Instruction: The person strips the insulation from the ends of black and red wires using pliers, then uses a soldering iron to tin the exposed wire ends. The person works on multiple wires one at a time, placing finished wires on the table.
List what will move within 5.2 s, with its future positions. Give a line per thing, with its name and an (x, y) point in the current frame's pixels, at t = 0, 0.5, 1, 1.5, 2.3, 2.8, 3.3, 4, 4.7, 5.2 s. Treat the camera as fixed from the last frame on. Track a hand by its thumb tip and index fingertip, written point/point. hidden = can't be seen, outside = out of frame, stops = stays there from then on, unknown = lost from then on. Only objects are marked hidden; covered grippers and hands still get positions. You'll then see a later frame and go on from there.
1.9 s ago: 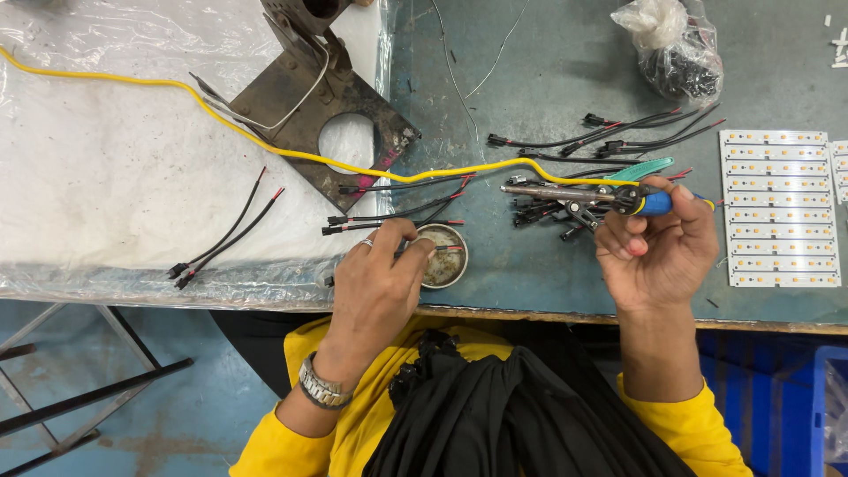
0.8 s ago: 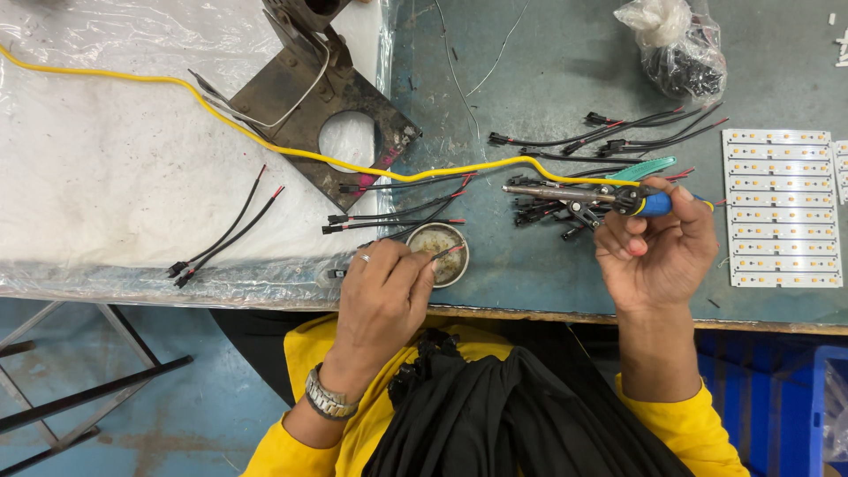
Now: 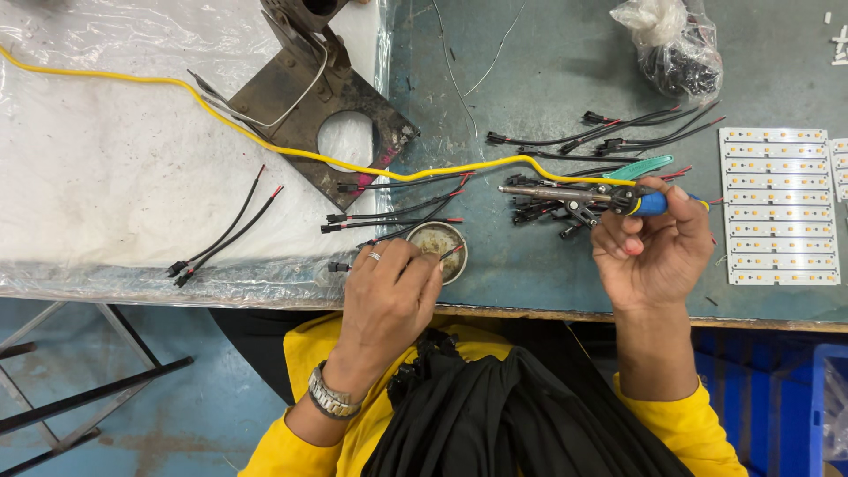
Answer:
soldering iron with blue and yellow handle: (623, 200) (615, 202) (587, 204) (586, 201) (585, 200) (587, 199) stops
black and red connector wire: (404, 262) (398, 265) (436, 241) (443, 234) (447, 228) (447, 227) (419, 240) (401, 238) (399, 239) (409, 239)
left hand: (438, 266)/(433, 262) (404, 273)/(402, 267) (437, 248)/(436, 237) (443, 238)/(444, 233) (448, 230)/(449, 227) (447, 230)/(447, 227) (434, 242)/(424, 236) (432, 235)/(418, 234) (429, 235)/(416, 234) (423, 235)/(410, 233)
right hand: (682, 192)/(651, 190) (674, 193)/(643, 196) (642, 197)/(613, 190) (642, 192)/(611, 186) (641, 192)/(612, 184) (641, 189)/(613, 184) (643, 192)/(611, 185) (640, 189)/(610, 183) (641, 186)/(611, 180) (646, 185)/(614, 178)

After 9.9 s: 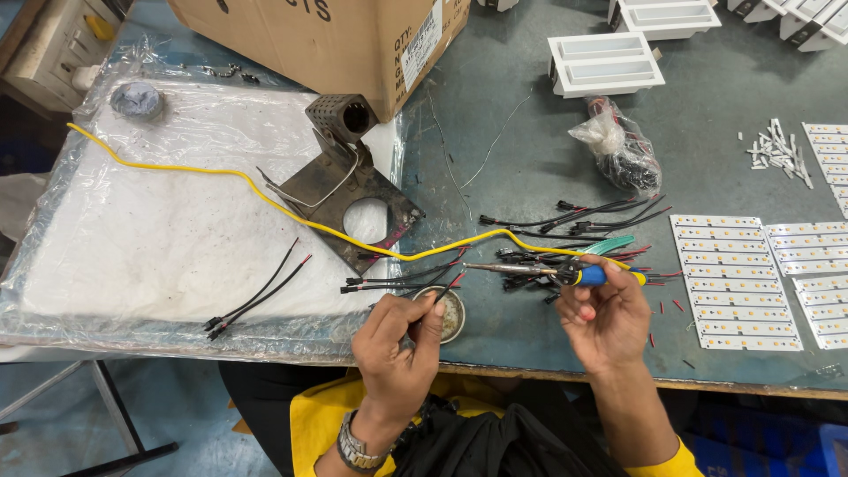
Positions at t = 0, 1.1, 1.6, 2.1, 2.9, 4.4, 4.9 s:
soldering iron with blue and yellow handle: (567, 274) (565, 269) (565, 269) (575, 271) (598, 271) (595, 278) (592, 279)
black and red connector wire: (431, 303) (432, 297) (432, 297) (422, 314) (250, 273) stops
black and red connector wire: (400, 278) (400, 278) (400, 278) (400, 278) (400, 278) (423, 319) (405, 330)
left hand: (439, 305)/(432, 302) (439, 301)/(440, 293) (441, 302)/(441, 296) (431, 319)/(429, 312) (392, 281)/(393, 273) (432, 323)/(429, 314) (420, 333)/(419, 326)
right hand: (614, 269)/(588, 262) (609, 262)/(585, 257) (609, 263)/(587, 256) (618, 267)/(592, 261) (640, 266)/(619, 268) (637, 272)/(615, 271) (634, 270)/(611, 269)

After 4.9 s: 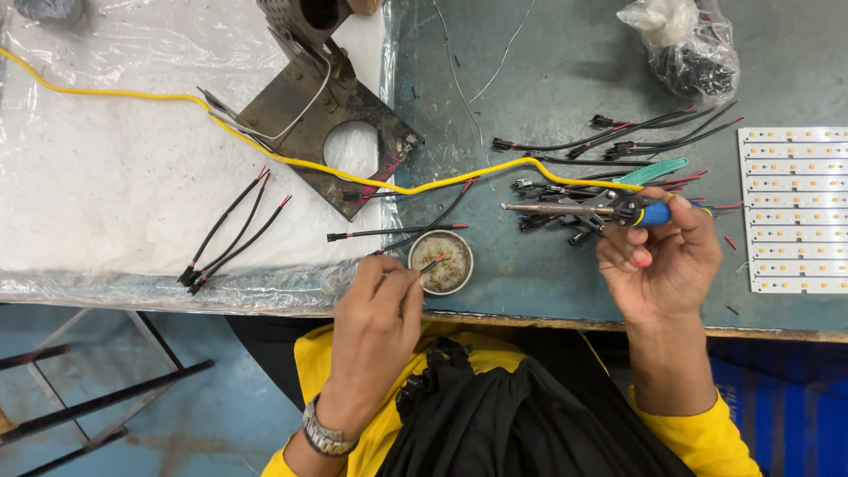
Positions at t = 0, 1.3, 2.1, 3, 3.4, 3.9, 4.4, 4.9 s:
black and red connector wire: (401, 282) (414, 269) (417, 269) (417, 270) (418, 275) (413, 272) stops
left hand: (419, 284)/(417, 276) (433, 275)/(429, 269) (438, 272)/(433, 268) (435, 272)/(431, 268) (437, 278)/(432, 272) (431, 275)/(428, 267) stops

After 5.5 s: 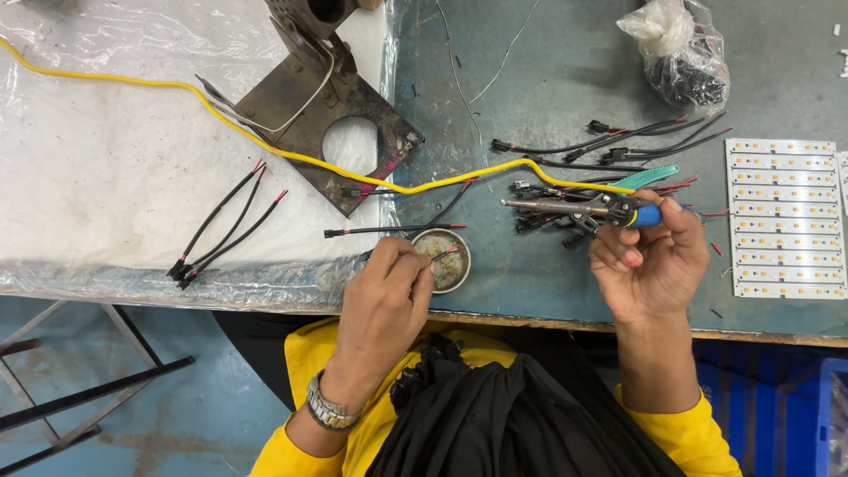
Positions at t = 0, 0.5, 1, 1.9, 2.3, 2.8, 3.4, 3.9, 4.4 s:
soldering iron with blue and yellow handle: (620, 212) (621, 213) (621, 213) (621, 214) (605, 210) (604, 208) (599, 206) stops
black and red connector wire: (411, 268) (411, 267) (414, 269) (406, 292) (397, 278) (449, 249) (454, 242) stops
left hand: (429, 269)/(426, 261) (430, 268)/(427, 261) (433, 271)/(429, 263) (416, 293)/(408, 288) (413, 278)/(406, 272) (448, 253)/(452, 251) (453, 246)/(456, 248) stops

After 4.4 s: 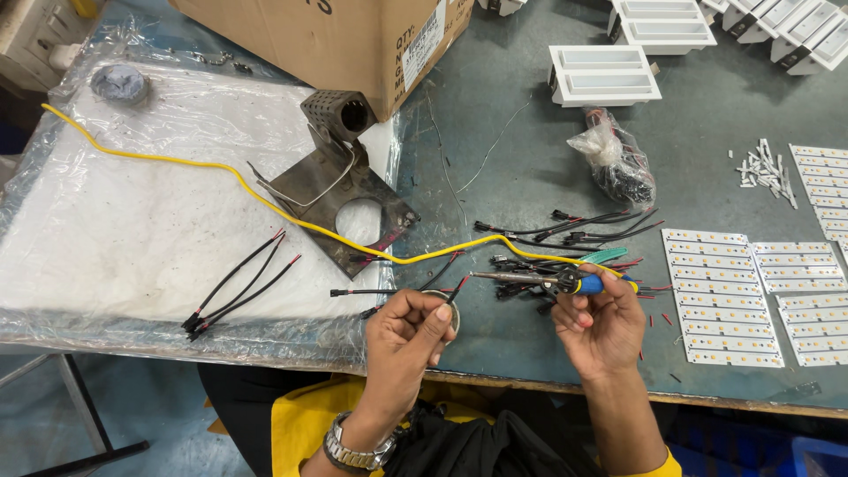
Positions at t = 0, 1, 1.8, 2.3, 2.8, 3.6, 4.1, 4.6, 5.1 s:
soldering iron with blue and yellow handle: (567, 282) (571, 283) (612, 274) (548, 230) (545, 228) (539, 233) (533, 236) (531, 234) (559, 243)
black and red connector wire: (445, 305) (433, 312) (371, 322) stops
left hand: (443, 310)/(445, 311) (435, 318)/(434, 314) (382, 327)/(380, 324) stops
right hand: (610, 277)/(586, 271) (620, 281)/(595, 272) (645, 257)/(626, 258) (557, 226)/(549, 218) (553, 225)/(546, 219) (547, 233)/(539, 223) (543, 246)/(530, 234) (541, 244)/(528, 230) (579, 250)/(564, 236)

